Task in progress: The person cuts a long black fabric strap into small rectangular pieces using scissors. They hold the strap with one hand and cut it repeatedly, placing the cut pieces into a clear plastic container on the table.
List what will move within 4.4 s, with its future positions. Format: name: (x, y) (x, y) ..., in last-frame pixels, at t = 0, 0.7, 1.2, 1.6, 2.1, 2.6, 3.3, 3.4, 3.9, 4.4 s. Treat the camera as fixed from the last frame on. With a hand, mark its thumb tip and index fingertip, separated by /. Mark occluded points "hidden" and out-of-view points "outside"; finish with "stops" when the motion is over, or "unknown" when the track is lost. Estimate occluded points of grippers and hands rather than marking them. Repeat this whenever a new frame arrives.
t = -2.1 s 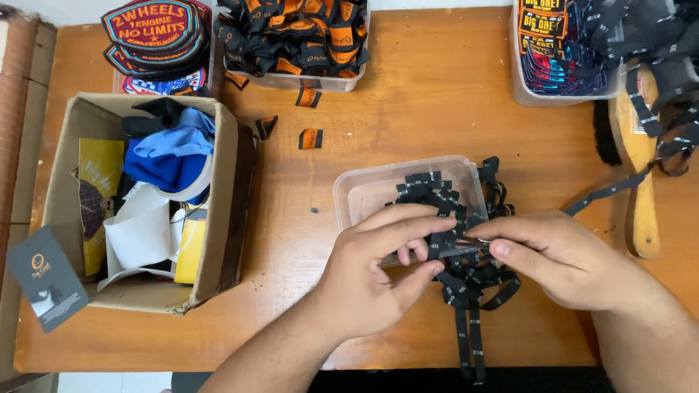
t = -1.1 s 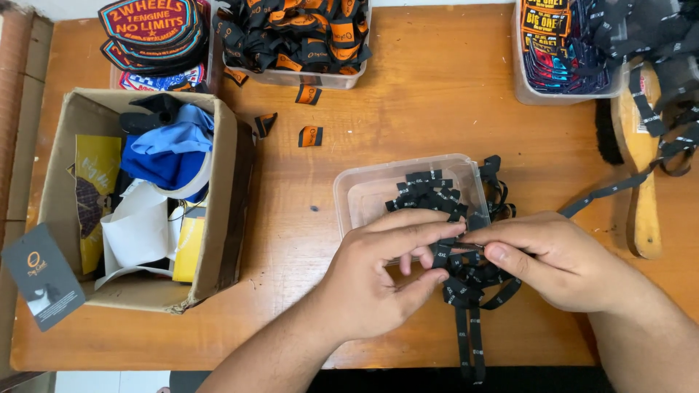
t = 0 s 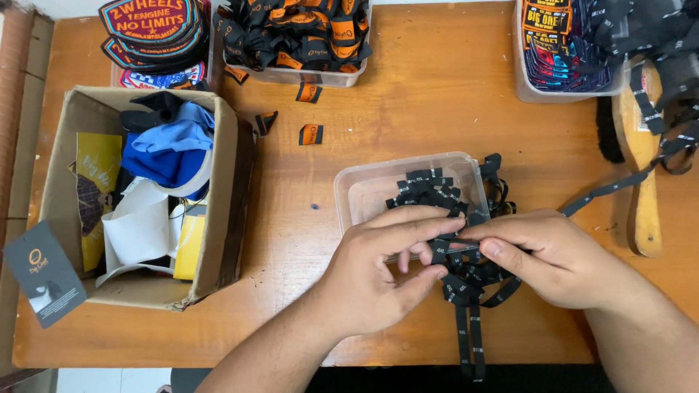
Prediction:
small metal thread snips: (470, 243) (476, 249) (482, 247) (488, 253) (504, 237) (487, 238) (475, 244) (475, 244) (474, 244) (483, 238)
long black fabric strap: (454, 273) (457, 276) (459, 277) (462, 282) (469, 275) (454, 271) stops
left hand: (443, 269)/(458, 224) (443, 276)/(444, 195) (445, 283)/(447, 193) (453, 272)/(449, 198) (460, 274)/(477, 257) (440, 257)/(451, 221) (445, 266)/(458, 228) (445, 266)/(459, 228) (445, 268)/(460, 227) (441, 269)/(454, 210)
right hand: (486, 248)/(455, 238) (489, 252)/(454, 240) (485, 253)/(452, 225) (455, 270)/(447, 238) (473, 243)/(467, 233) (504, 243)/(479, 240) (490, 252)/(463, 244) (489, 253)/(461, 244) (488, 252)/(459, 242) (497, 244)/(467, 238)

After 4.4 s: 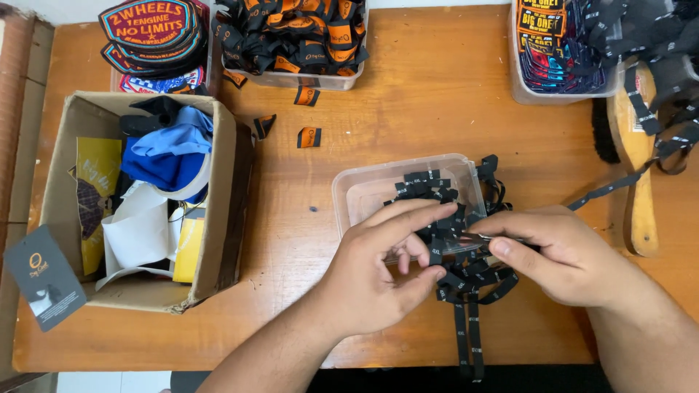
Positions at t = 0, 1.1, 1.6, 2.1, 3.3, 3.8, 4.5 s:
small metal thread snips: (481, 239) (485, 257) (503, 234) (485, 240) (471, 245) stops
left hand: (439, 271)/(451, 211) (451, 272)/(451, 209) (458, 282)/(474, 257) (446, 275)/(453, 222) (447, 278)/(458, 223) stops
right hand: (494, 245)/(465, 239) (458, 269)/(457, 252) (471, 240)/(466, 230) (499, 246)/(479, 248) (490, 251)/(460, 246) (489, 250)/(460, 253) (484, 251)/(458, 256)

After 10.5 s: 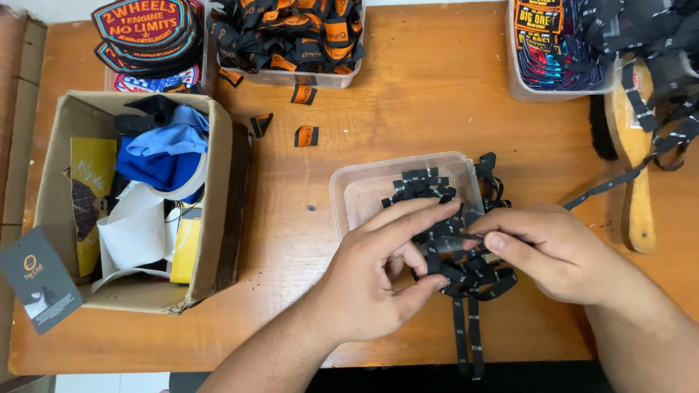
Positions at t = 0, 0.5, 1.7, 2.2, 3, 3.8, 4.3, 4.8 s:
small metal thread snips: (475, 237) (481, 248) (507, 217) (569, 182) (524, 248) (514, 233) (486, 268) (489, 238)
long black fabric strap: (454, 274) (455, 276) (468, 264) (477, 260) (474, 265) (484, 263) (457, 261) (450, 267)
left hand: (442, 279)/(454, 211) (443, 285)/(436, 175) (458, 287)/(459, 245) (454, 290)/(454, 239) (457, 283)/(452, 219) (490, 331)/(461, 208) (457, 270)/(467, 245) (436, 256)/(442, 219)
right hand: (490, 240)/(464, 244) (487, 262)/(441, 224) (468, 231)/(475, 233) (526, 190)/(530, 183) (495, 267)/(474, 249) (479, 238)/(465, 234) (455, 283)/(450, 282) (501, 245)/(477, 240)

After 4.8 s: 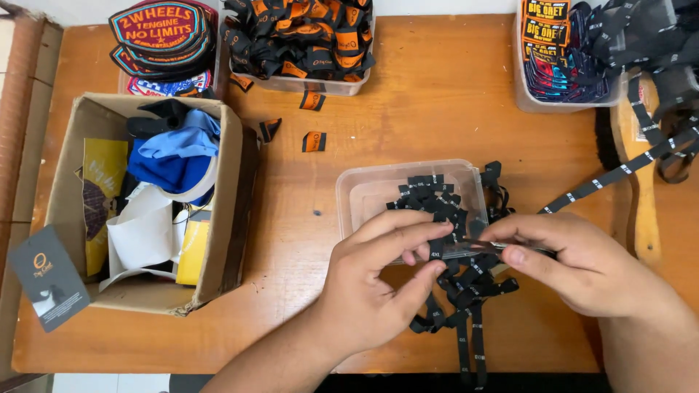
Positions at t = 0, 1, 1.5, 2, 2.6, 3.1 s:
small metal thread snips: (494, 247) (490, 245) (476, 250) (467, 254) stops
right hand: (506, 254)/(481, 248) (507, 248)/(478, 241) (490, 254)/(466, 244) (482, 258)/(453, 257) stops

